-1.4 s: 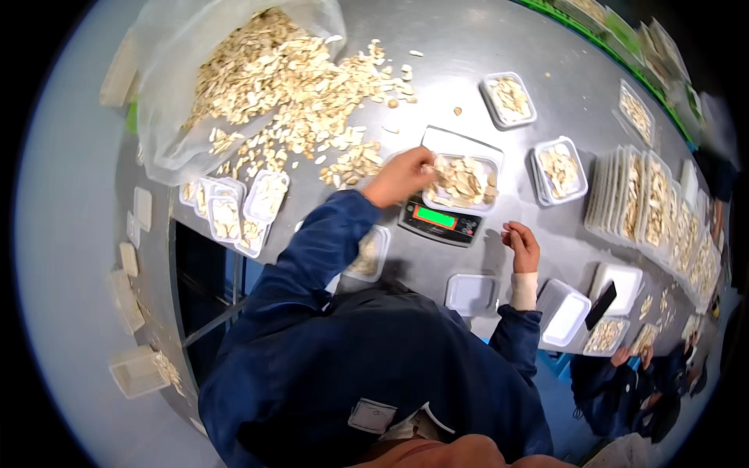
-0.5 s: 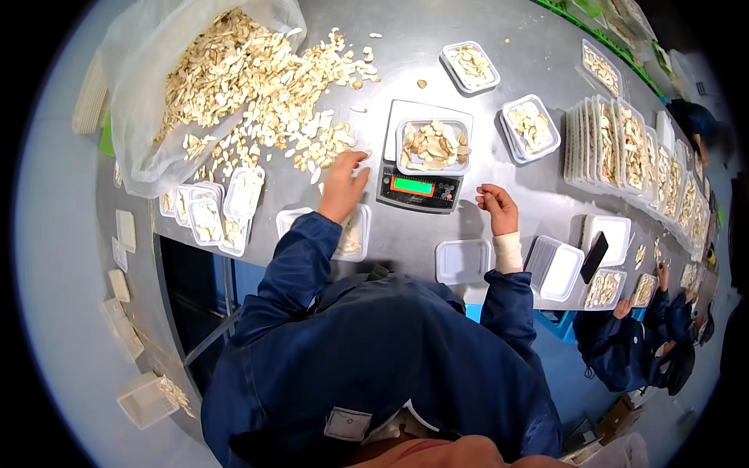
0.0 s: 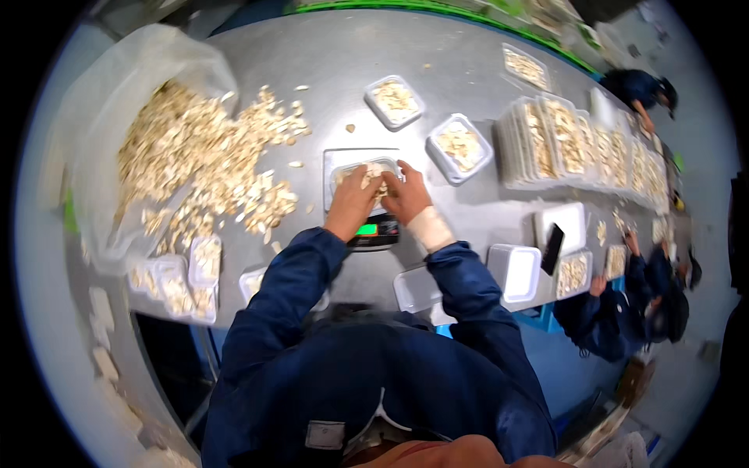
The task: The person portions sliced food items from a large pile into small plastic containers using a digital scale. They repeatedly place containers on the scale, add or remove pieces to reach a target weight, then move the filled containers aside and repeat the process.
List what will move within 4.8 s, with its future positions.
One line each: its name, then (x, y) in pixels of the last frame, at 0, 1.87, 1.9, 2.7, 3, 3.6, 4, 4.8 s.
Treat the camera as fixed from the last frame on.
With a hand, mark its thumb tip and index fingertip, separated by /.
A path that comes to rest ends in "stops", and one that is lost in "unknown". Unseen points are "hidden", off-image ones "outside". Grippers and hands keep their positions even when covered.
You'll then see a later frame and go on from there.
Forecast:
handful of pale dried slices: hidden hidden hidden hidden hidden (330, 179) (330, 188) (345, 200)
left hand: (373, 197)/(381, 178) (306, 202)/(302, 190) (306, 202)/(303, 190) (335, 175)/(329, 165) (332, 175)/(332, 169) (320, 166)/(333, 165) (327, 172)/(331, 166) (363, 187)/(364, 181)
right hand: (390, 197)/(387, 174) (428, 203)/(427, 194) (428, 204)/(427, 195) (419, 205)/(416, 197) (425, 206)/(424, 197) stops

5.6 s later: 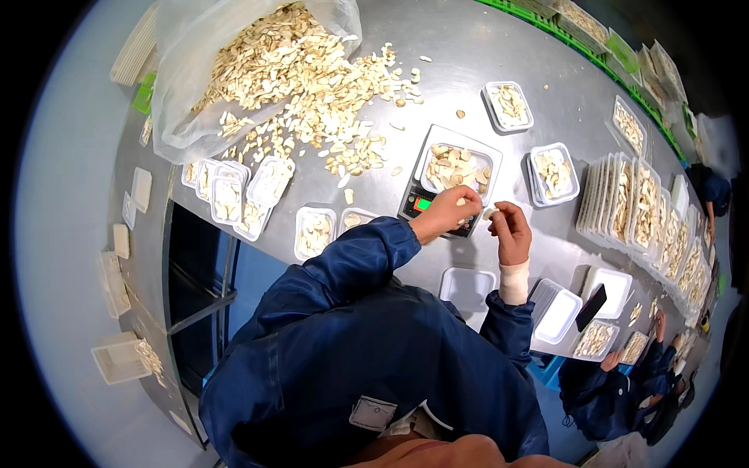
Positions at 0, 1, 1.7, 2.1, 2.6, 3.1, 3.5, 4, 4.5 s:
handful of pale dried slices: (461, 202) (406, 162) (360, 136) (426, 212) (416, 204) (413, 194) (354, 165) (369, 179) (385, 178)
single pale dried slice: (488, 213) (500, 228) (503, 229) (466, 183) hidden hidden hidden hidden hidden
left hand: (480, 204)/(479, 204) (403, 158)/(404, 149) (353, 126)/(355, 115) (420, 189)/(437, 193) (412, 185)/(425, 189) (403, 173)/(424, 177) (351, 147)/(360, 149) (368, 160)/(377, 162) (371, 162)/(394, 157)
right hand: (497, 216)/(497, 206) (508, 230)/(508, 221) (510, 230)/(509, 222) (465, 190)/(469, 175) (460, 177)/(465, 170) (464, 178)/(470, 168) (514, 213)/(514, 210) (464, 168)/(464, 161) (457, 180)/(457, 173)

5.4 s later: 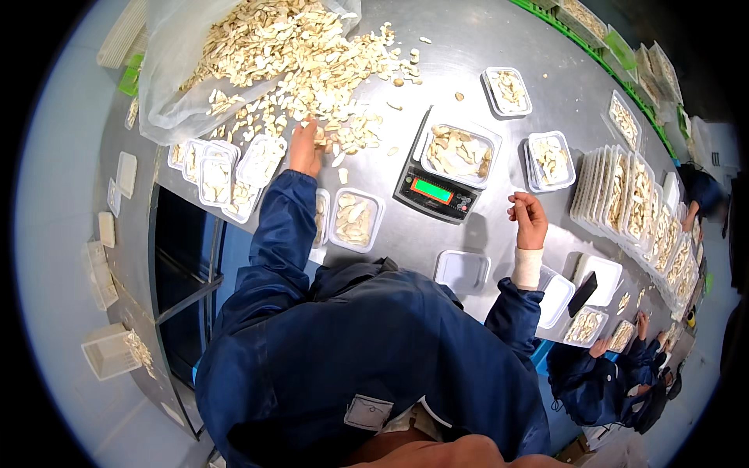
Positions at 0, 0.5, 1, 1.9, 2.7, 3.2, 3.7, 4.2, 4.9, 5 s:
left hand: (313, 121)/(318, 120) (427, 153)/(431, 143) (431, 149)/(430, 146) (406, 125)/(403, 118) (385, 134)/(384, 129) (407, 145)/(406, 138) (364, 133)/(365, 130) (408, 146)/(409, 144) (413, 149)/(411, 139) (417, 138)/(414, 128)
right hand: (519, 202)/(517, 195) (513, 200)/(511, 192) (516, 203)/(514, 195) (514, 203)/(512, 196) (508, 206)/(506, 199) (497, 192)/(496, 185) (505, 207)/(502, 200) (490, 194)/(488, 186) (471, 180)/(471, 179) (479, 172)/(477, 171)

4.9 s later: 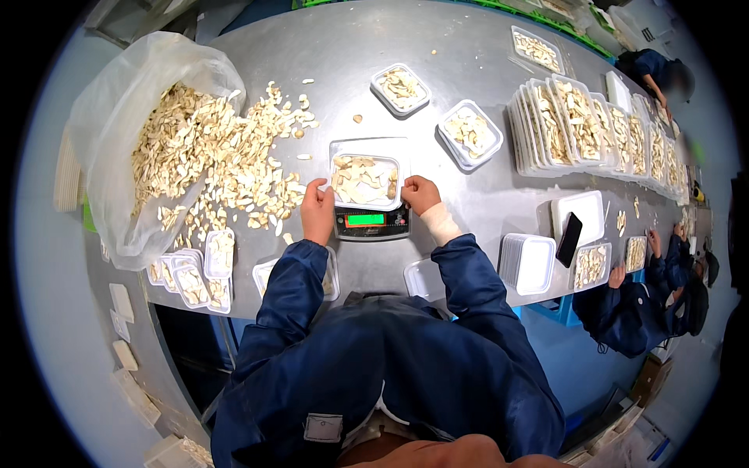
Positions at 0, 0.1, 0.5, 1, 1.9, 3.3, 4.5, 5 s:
white plastic container filled with slices: (365, 181) (368, 170) (407, 83) (399, 88) stops
empty white plastic container: (425, 280) (425, 280) (425, 280) (425, 280) (432, 276) (405, 270) (356, 179) hidden
empty white plastic container: (534, 266) (534, 266) (534, 266) (534, 266) (534, 266) (536, 263) (354, 178) (349, 182)
left hand: (331, 191)/(326, 183) (327, 182)/(321, 173) (327, 192)/(323, 179) (324, 200)/(323, 190) (398, 282)/(394, 270) (380, 270)/(386, 269) (314, 192)/(309, 187) (301, 288)/(301, 280)
right hand: (401, 191)/(402, 189) (404, 181)/(403, 180) (428, 104)/(428, 106) (421, 110)/(418, 114) (454, 274)/(463, 260) (538, 265)/(541, 266) (388, 217)/(377, 208) (395, 276)/(388, 270)

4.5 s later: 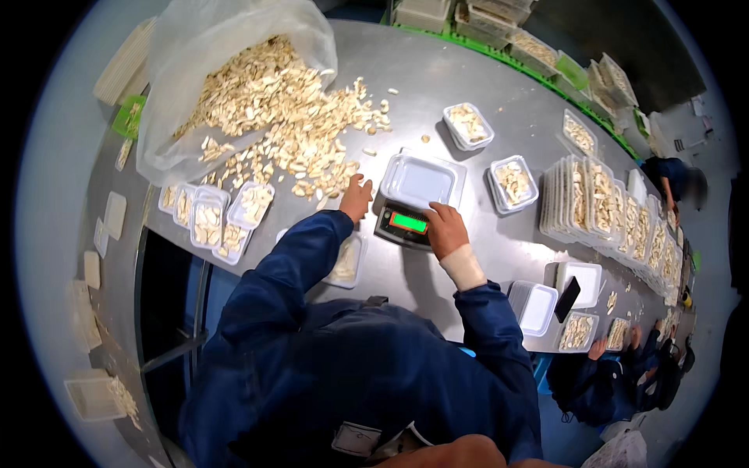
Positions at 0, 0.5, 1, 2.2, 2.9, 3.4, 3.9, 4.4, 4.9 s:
white plastic container with long pale slices: (345, 260) (345, 260) (345, 260) (344, 257) (357, 233) (330, 186) (330, 175) stops
left hand: (370, 183)/(363, 179) (323, 266)/(324, 259) (330, 274)/(334, 267) (344, 230)/(348, 226) (334, 216)/(331, 215) (301, 199)/(299, 201) (301, 192)/(302, 190) (304, 193)/(305, 191) (302, 197)/(304, 196)
right hand: (434, 224)/(428, 213) (415, 284)/(410, 277) (406, 289)/(403, 281) (375, 320)/(374, 312) (405, 310)/(404, 304) (432, 232)/(431, 221) (425, 207)/(425, 203) (426, 208)/(428, 206) (428, 199)/(430, 197)

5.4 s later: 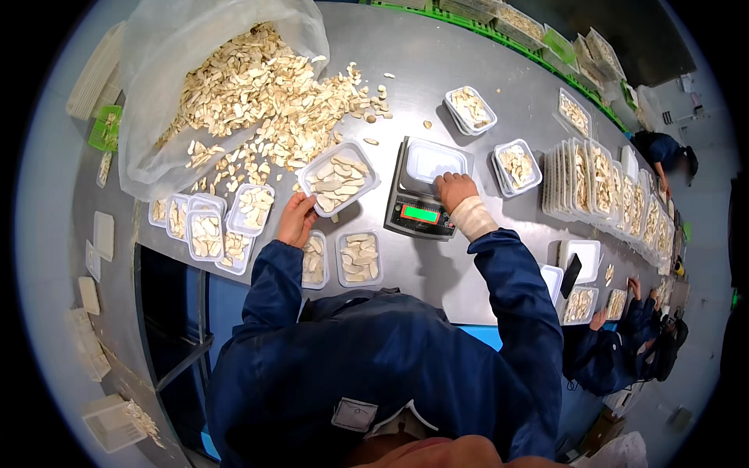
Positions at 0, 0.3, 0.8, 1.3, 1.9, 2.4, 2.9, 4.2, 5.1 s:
empty white plastic container: (437, 164) (433, 166) (437, 163) (500, 213) (496, 191) (465, 176) (511, 200) (443, 171) (439, 173)
white plastic container with long pale slices: (337, 179) (341, 179) (344, 181) (370, 145) (371, 143) (370, 144) (384, 143) stops
left hand: (310, 198)/(313, 196) (313, 198)/(315, 196) (316, 199)/(318, 197) (342, 161)/(341, 161) (341, 161)/(340, 160) (344, 161)/(345, 161) (358, 160)/(356, 160) stops
right hand: (444, 190)/(444, 187) (441, 194)/(441, 191) (446, 184)/(447, 182) (492, 241)/(497, 236) (485, 216)/(484, 207) (459, 199)/(457, 195) (505, 225)/(501, 212) (459, 195)/(455, 185) (463, 185)/(471, 184)

